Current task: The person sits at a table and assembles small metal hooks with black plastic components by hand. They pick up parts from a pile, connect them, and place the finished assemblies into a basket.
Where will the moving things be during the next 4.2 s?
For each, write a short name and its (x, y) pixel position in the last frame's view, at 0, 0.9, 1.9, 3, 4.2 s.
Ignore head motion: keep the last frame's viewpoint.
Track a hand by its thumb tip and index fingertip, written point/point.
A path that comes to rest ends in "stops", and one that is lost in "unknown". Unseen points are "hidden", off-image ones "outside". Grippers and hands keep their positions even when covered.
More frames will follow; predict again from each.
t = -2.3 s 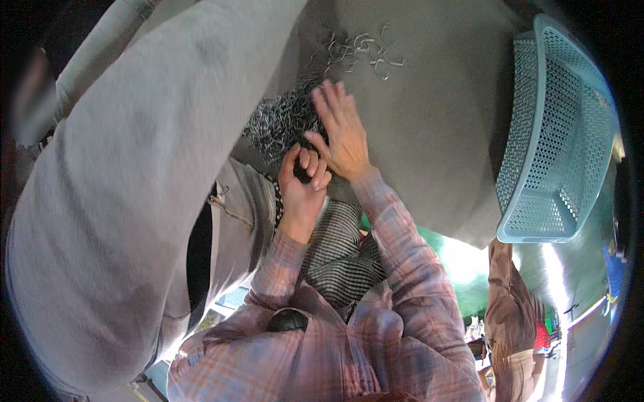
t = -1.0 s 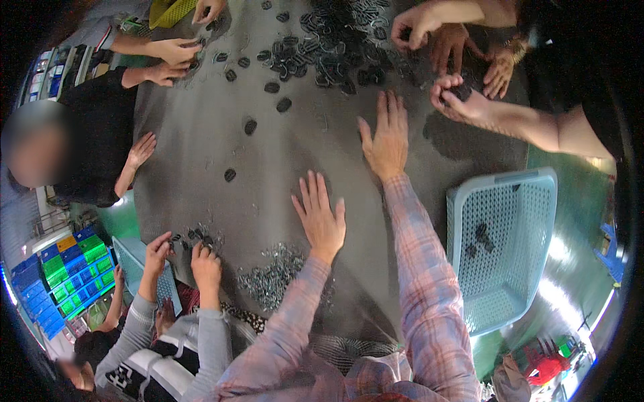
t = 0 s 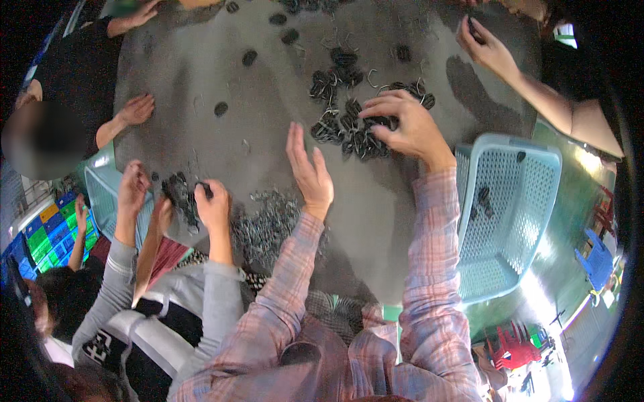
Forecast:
cluster of black buckles and hooks: (357, 131) (383, 226) (379, 265) stops
black plastic buckle: hidden (397, 208) (403, 235) (413, 247) (387, 236)
left hand: (319, 148)/(301, 126) (369, 218)/(367, 210) (372, 186)/(368, 170) (341, 199)/(342, 194) (383, 211)/(374, 202)
right hand: (378, 120)/(370, 106) (398, 214)/(403, 210) (403, 235)/(407, 225) (423, 253)/(418, 240) (388, 239)/(393, 238)

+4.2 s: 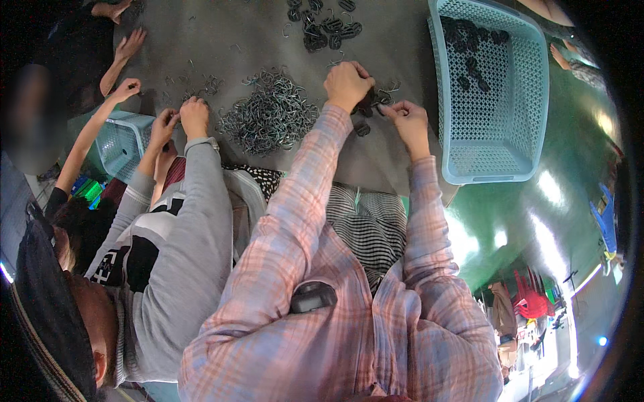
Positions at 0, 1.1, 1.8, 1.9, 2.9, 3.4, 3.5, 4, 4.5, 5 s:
black plastic buckle: (381, 110) (379, 126) (379, 117) (379, 116) (410, 144) (429, 163) (436, 167) (425, 165) (414, 168) hidden
handful of black plastic buckles: hidden (322, 102) (321, 99) (323, 96) (383, 113) (447, 116) (485, 115) hidden hidden hidden
left hand: (372, 83)/(363, 76) (338, 100)/(336, 99) (335, 97)/(335, 95) (333, 96)/(334, 94) (392, 90)/(403, 108) (460, 110)/(467, 108) (502, 122)/(500, 113) (427, 109)/(437, 116) (433, 129)/(423, 127) (311, 94)/(306, 87)
right hand: (382, 110)/(389, 113) (385, 121)/(385, 122) (389, 118)/(389, 122) (389, 118)/(388, 122) (421, 149)/(421, 153) (440, 167)/(438, 168) (447, 172)/(444, 173) (437, 169)/(434, 169) (417, 161)/(417, 168) (480, 116)/(491, 110)

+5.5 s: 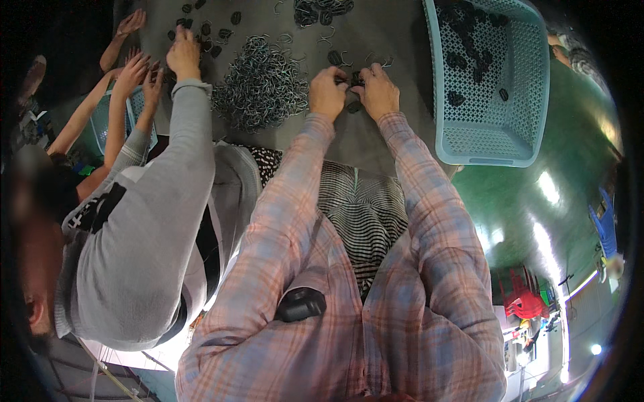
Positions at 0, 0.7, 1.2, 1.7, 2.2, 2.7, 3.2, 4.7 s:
black plastic buckle: (340, 79) (335, 101) (333, 56) (336, 55) (431, 67) hidden hidden hidden
black plastic buckle: (357, 79) (350, 72) (363, 81) (382, 101) (355, 86) hidden hidden hidden
handful of black plastic buckles: hidden hidden hidden hidden hidden hidden (358, 17) (374, 20)
left hand: (342, 85)/(339, 72) (349, 105)/(342, 92) (340, 56)/(325, 53) (348, 58)/(334, 48) (448, 77)/(448, 63) (304, 20)/(290, 11) (320, 24)/(307, 12) (282, 13)/(292, 14)
right hand: (356, 89)/(361, 75) (346, 74)/(358, 70) (372, 79)/(377, 83) (379, 85)/(379, 84) (351, 87)/(362, 81) (458, 60)/(470, 52) (352, 20)/(364, 9) (357, 17)/(366, 15)

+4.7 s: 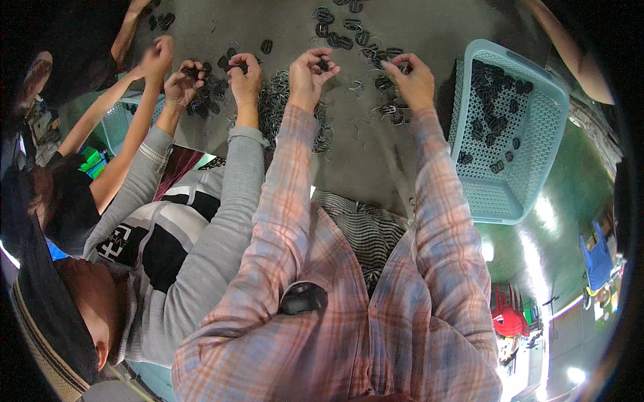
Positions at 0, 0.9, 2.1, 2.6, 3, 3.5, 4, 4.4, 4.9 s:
handful of black plastic buckles: (322, 64) (331, 51) (341, 72) (356, 79) (384, 89) (358, 98) (359, 116) (481, 147) hidden
handful of black plastic buckles: (404, 67) (417, 77) (377, 60) (417, 89) (398, 115) (383, 119) (394, 127) (487, 168) hidden
left hand: (319, 49)/(327, 48) (343, 58)/(330, 47) (351, 74)/(336, 69) (369, 77)/(369, 68) (383, 92)/(379, 83) (357, 98)/(349, 95) (364, 116)/(355, 118) (482, 159)/(486, 138) (333, 50)/(330, 43)
right hand: (390, 64)/(398, 60) (420, 62)/(412, 56) (368, 65)/(384, 53) (401, 82)/(404, 85) (386, 117)/(394, 113) (389, 123)/(388, 127) (396, 131)/(400, 130) (483, 163)/(496, 158) (390, 111)/(388, 104)

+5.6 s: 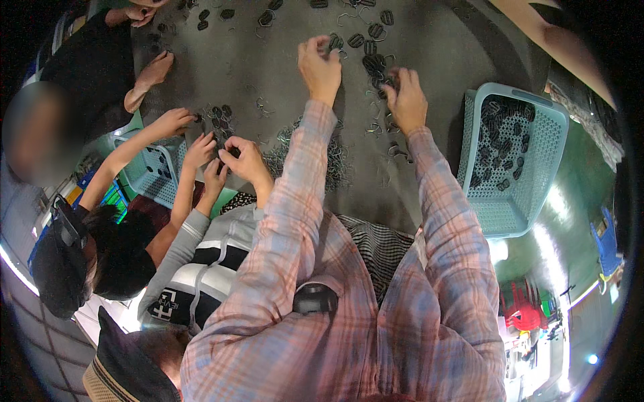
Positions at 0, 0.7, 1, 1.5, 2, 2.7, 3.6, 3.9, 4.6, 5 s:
handful of black plastic buckles: (334, 43) (334, 50) (335, 37) (345, 48) (365, 59) (368, 85) (331, 78) (341, 89) (356, 98) (349, 63)
handful of black plastic buckles: hidden hidden hidden (426, 73) (408, 76) (414, 86) (419, 100) (450, 150) (391, 98) (397, 118)
left hand: (339, 51)/(326, 42) (335, 52)/(330, 40) (329, 31)/(336, 27) (360, 50)/(352, 44) (373, 60)/(363, 53) (380, 95)/(366, 86) (338, 79)/(331, 75) (330, 73)/(344, 75) (361, 94)/(362, 88) (357, 68)/(343, 60)
right hand: (385, 86)/(392, 73) (415, 31)/(408, 28) (381, 19)/(401, 15) (405, 72)/(407, 68) (388, 77)/(396, 72) (400, 82)/(412, 80) (405, 96)/(411, 98) (460, 159)/(438, 129) (380, 100)/(397, 96) (376, 120)/(395, 118)

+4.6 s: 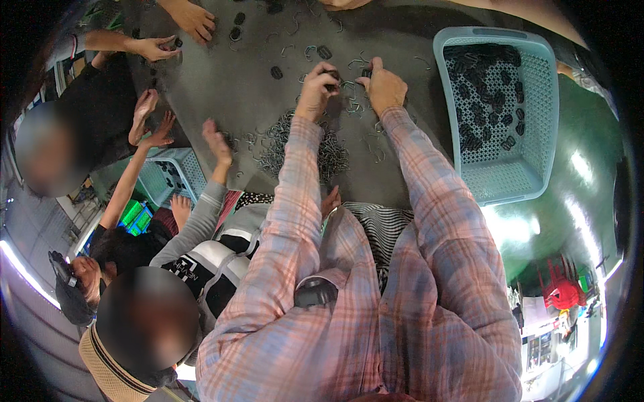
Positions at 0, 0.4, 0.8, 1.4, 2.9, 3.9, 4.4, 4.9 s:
handful of black plastic buckles: (331, 80) (320, 52) (457, 99) hidden hidden hidden hidden hidden
handful of black plastic buckles: (368, 74) (375, 91) (512, 139) hidden hidden hidden hidden hidden
left hand: (333, 76)/(335, 71) (329, 55)/(315, 51) (472, 119)/(463, 97) (275, 74)/(262, 71) (363, 252)/(364, 243) (356, 265)/(361, 257) (349, 282)/(360, 272) (345, 285)/(354, 274)
right hand: (358, 79)/(374, 71) (355, 97)/(374, 92) (495, 114)/(505, 123) (362, 189)/(358, 175) (369, 161)/(371, 138) (431, 203)/(434, 195) (394, 198)/(393, 193) (398, 134)/(398, 119)

